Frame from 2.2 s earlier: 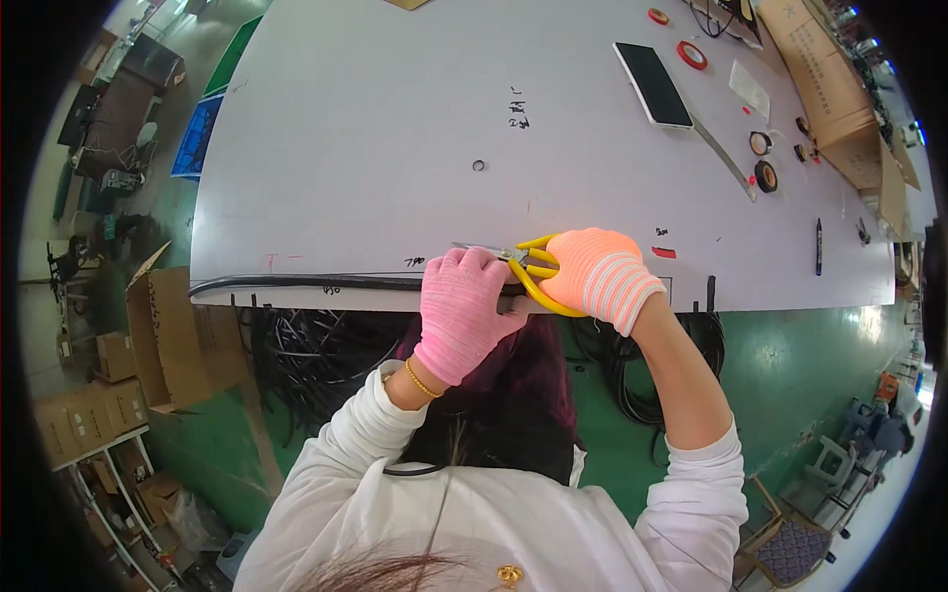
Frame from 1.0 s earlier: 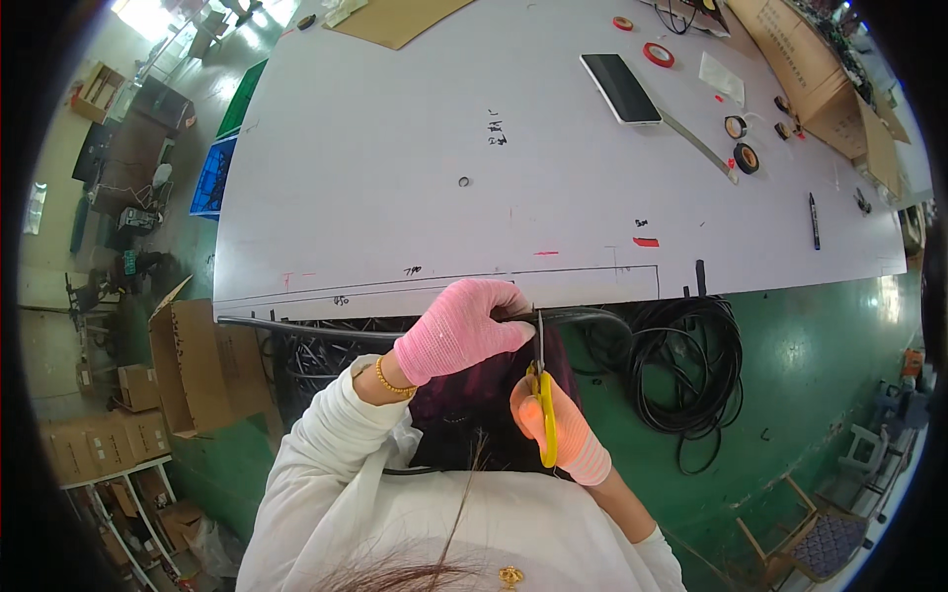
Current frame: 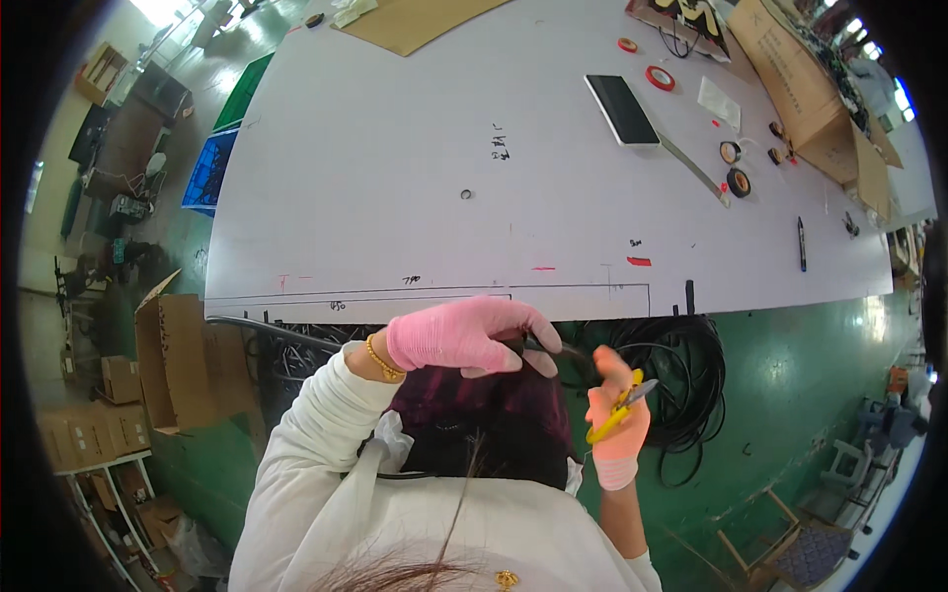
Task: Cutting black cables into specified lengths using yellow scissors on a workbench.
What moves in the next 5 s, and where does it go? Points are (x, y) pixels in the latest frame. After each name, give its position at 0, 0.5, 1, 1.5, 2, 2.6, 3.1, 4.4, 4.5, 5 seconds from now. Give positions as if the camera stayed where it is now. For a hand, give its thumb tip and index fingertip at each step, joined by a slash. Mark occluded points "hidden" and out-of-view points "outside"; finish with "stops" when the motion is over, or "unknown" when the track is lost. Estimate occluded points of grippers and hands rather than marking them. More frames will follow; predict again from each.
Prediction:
yellow-handled scissors: (622, 406) (556, 373) (433, 364) (434, 327) (459, 301) (426, 295) (422, 296) (429, 314) (457, 319) (544, 310)
long black cable: (575, 358) (542, 330) (340, 315) (325, 304) (322, 288) (304, 289) (302, 290) (309, 302) (314, 305) (340, 311)
left hand: (503, 364)/(546, 349) (308, 340)/(290, 289) (290, 312)/(294, 300) (227, 301)/(201, 300) (269, 266)/(261, 288) (252, 265)/(249, 290) (251, 267)/(249, 290) (258, 276)/(252, 288) (256, 277)/(250, 289) (250, 282)/(243, 295)
right hand: (583, 389)/(589, 369) (528, 362)/(528, 343) (446, 363)/(414, 337) (442, 328)/(433, 317) (466, 312)/(453, 299) (427, 311)/(413, 290) (427, 306)/(415, 292) (426, 328)/(442, 314) (443, 337)/(470, 327) (531, 335)/(546, 334)

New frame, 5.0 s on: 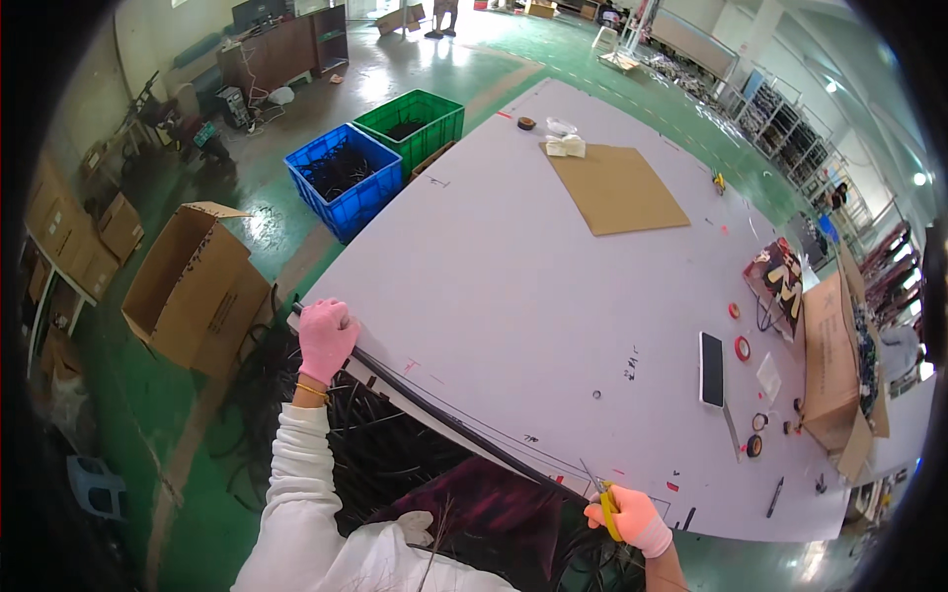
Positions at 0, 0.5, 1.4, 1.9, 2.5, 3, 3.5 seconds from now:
yellow-handled scissors: (604, 496) (614, 486) (592, 471) (590, 469) (584, 465) (590, 474) (663, 531)
long black cable: (444, 419) (468, 430) (476, 436) (478, 435) (474, 430) (450, 428) (467, 441)
left hand: (351, 320)/(339, 328) (339, 316)/(326, 322) (336, 312)/(319, 317) (335, 310)/(320, 315) (570, 489)/(572, 471) (577, 491)/(574, 472) (582, 498)/(576, 486)
right hand: (589, 510)/(595, 511) (606, 496)/(605, 501) (597, 486)/(606, 484) (598, 486)/(607, 483) (588, 479)/(598, 476) (592, 482)/(600, 476) (648, 525)/(634, 526)

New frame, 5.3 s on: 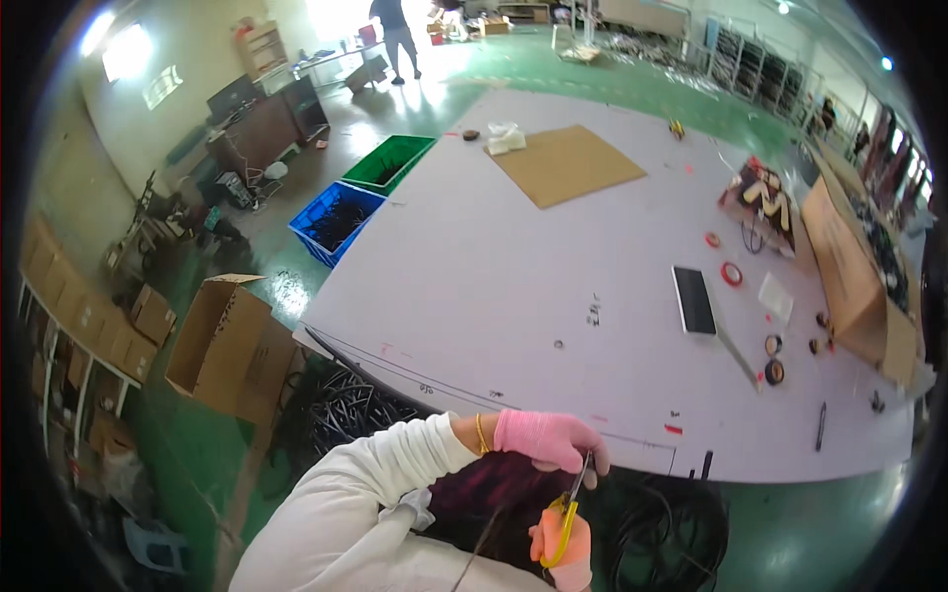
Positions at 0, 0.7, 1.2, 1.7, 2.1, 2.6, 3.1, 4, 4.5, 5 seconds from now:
yellow-handled scissors: (569, 506) (619, 496) (538, 470) (535, 457) (538, 465) (591, 469) (896, 418) (468, 418) (466, 412) (433, 375)
long black cable: (595, 466) (627, 466) (532, 435) (425, 377) (436, 378) (365, 381) (423, 313) (394, 368) (415, 383) (394, 359)
left hand: (566, 466)/(600, 469) (382, 408)/(392, 380) (515, 464)/(532, 439) (361, 339)/(375, 321) (376, 338)/(400, 327) (250, 324)/(261, 309) (302, 297)/(306, 282) (336, 339)/(360, 330) (395, 360)/(388, 353) (382, 330)/(370, 343)
right hand: (542, 512)/(538, 529) (601, 473)/(613, 463) (517, 467)/(527, 448) (531, 472)/(544, 461) (539, 480)/(553, 471) (601, 472)/(599, 458) (856, 444)/(857, 416) (473, 423)/(451, 395) (479, 417)/(466, 403) (440, 376)/(427, 366)

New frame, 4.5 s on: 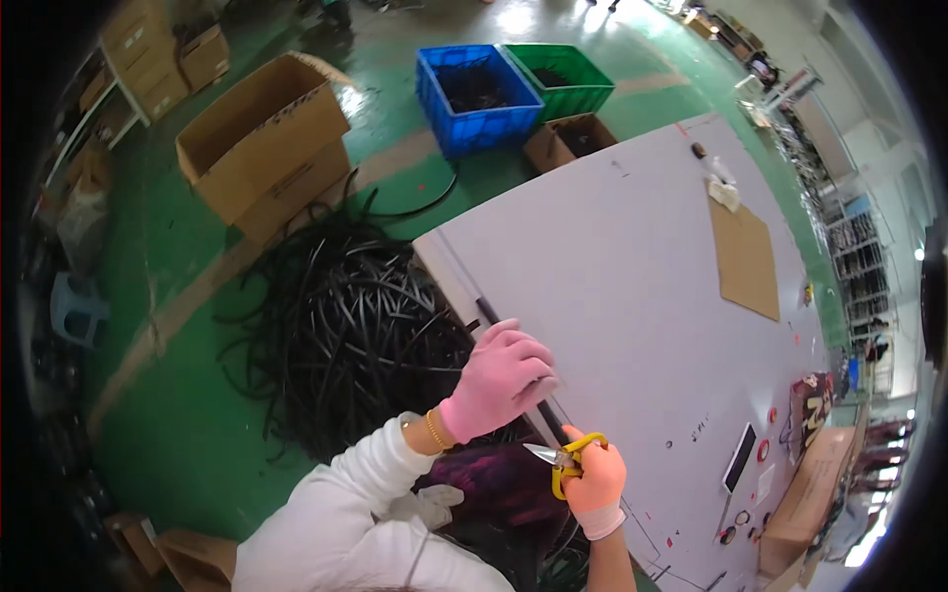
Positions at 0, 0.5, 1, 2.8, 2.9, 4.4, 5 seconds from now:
yellow-handled scissors: (564, 459) (565, 411) (560, 377) (601, 510) (609, 521) (618, 492) (620, 487)
long black cable: (542, 408) (533, 365) (525, 335) (528, 403) (535, 410) (548, 424) (569, 441)
left hand: (546, 379)/(546, 370) (546, 328)/(516, 326) (528, 290)/(506, 291) (484, 280)/(472, 283) (481, 274)/(470, 277) (592, 491)/(608, 476) (601, 508)/(610, 493)
right hand: (572, 469)/(574, 455) (570, 416)/(568, 401) (559, 383)/(558, 365) (575, 505)/(571, 486) (585, 516)/(581, 497) (619, 511)/(624, 509) (616, 509)/(622, 508)

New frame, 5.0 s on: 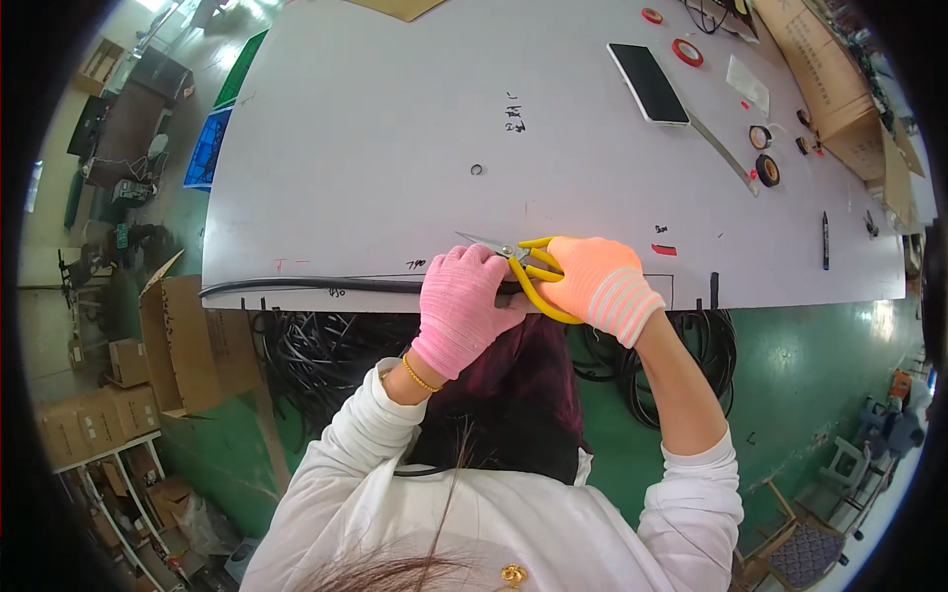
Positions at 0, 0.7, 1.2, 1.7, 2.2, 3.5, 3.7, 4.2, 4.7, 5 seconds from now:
yellow-handled scissors: (521, 256) (554, 404) (540, 397) (545, 403) (572, 421) (469, 346) (490, 326) (499, 299) (512, 258) (513, 261)
long black cable: (378, 286) (522, 318) (524, 326) (563, 332) (558, 342) (282, 295) (265, 304) (321, 272) (322, 259) (320, 264)
cut length of black cable: hidden hidden hidden (349, 328) (316, 318) hidden hidden hidden hidden hidden
left hand: (520, 297)/(505, 275) (519, 331)/(512, 320) (524, 343)/(516, 332) (522, 342)/(534, 322) (526, 345)/(569, 333) (216, 289)/(224, 278) (171, 311)/(174, 293) (266, 256)/(254, 258) (259, 243)/(257, 264) (250, 244)/(251, 269)
right hand: (538, 282)/(566, 269) (524, 425)/(534, 414) (514, 416)/(509, 418) (524, 415)/(516, 421) (548, 405)/(550, 412) (469, 358)/(463, 343) (483, 330)/(476, 313) (505, 300)/(488, 292) (489, 276)/(491, 262) (490, 276)/(489, 266)

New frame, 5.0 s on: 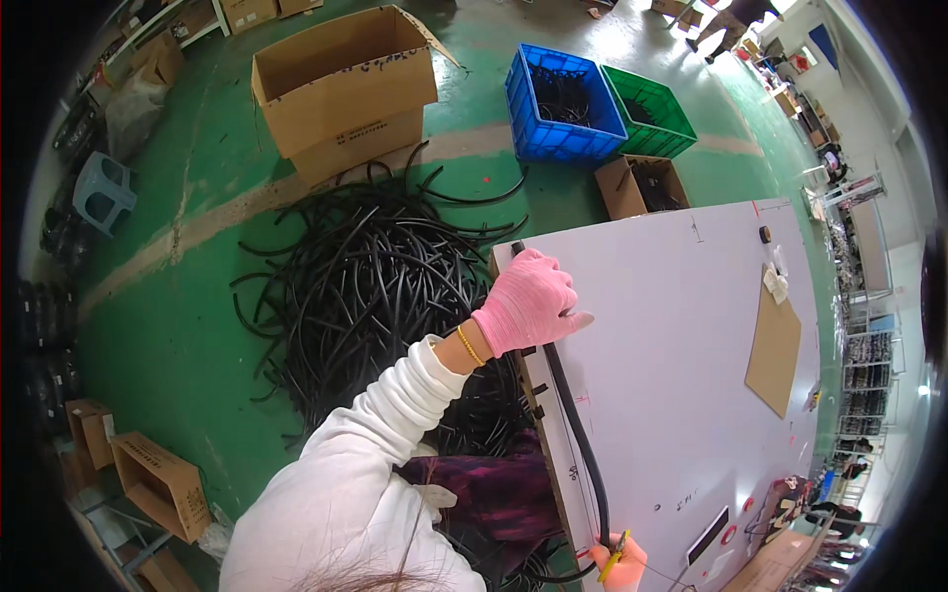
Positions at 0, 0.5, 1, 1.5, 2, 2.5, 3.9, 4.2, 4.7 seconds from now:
yellow-handled scissors: (615, 556) (614, 557) (615, 553) (572, 566) (592, 580) (591, 548) (596, 534) (596, 556) (506, 585)
long black cable: (572, 411) (571, 410) (571, 409) (550, 437) (556, 486) (554, 476) (574, 478) (567, 494) (581, 570)
left hand: (583, 319)/(548, 315) (579, 315)/(549, 309) (578, 313)/(550, 309) (558, 301)/(546, 291) (541, 250)/(538, 244) (537, 247)/(531, 238) (573, 550)/(587, 539) (569, 556)/(577, 543) (575, 577)/(577, 568)
right hand: (597, 544)/(600, 536) (598, 543)/(603, 535) (593, 544)/(600, 534) (547, 561)/(565, 553) (576, 581)/(573, 578) (582, 562)/(593, 563) (587, 553)/(590, 553) (581, 573)/(590, 569) (488, 583)/(489, 580)

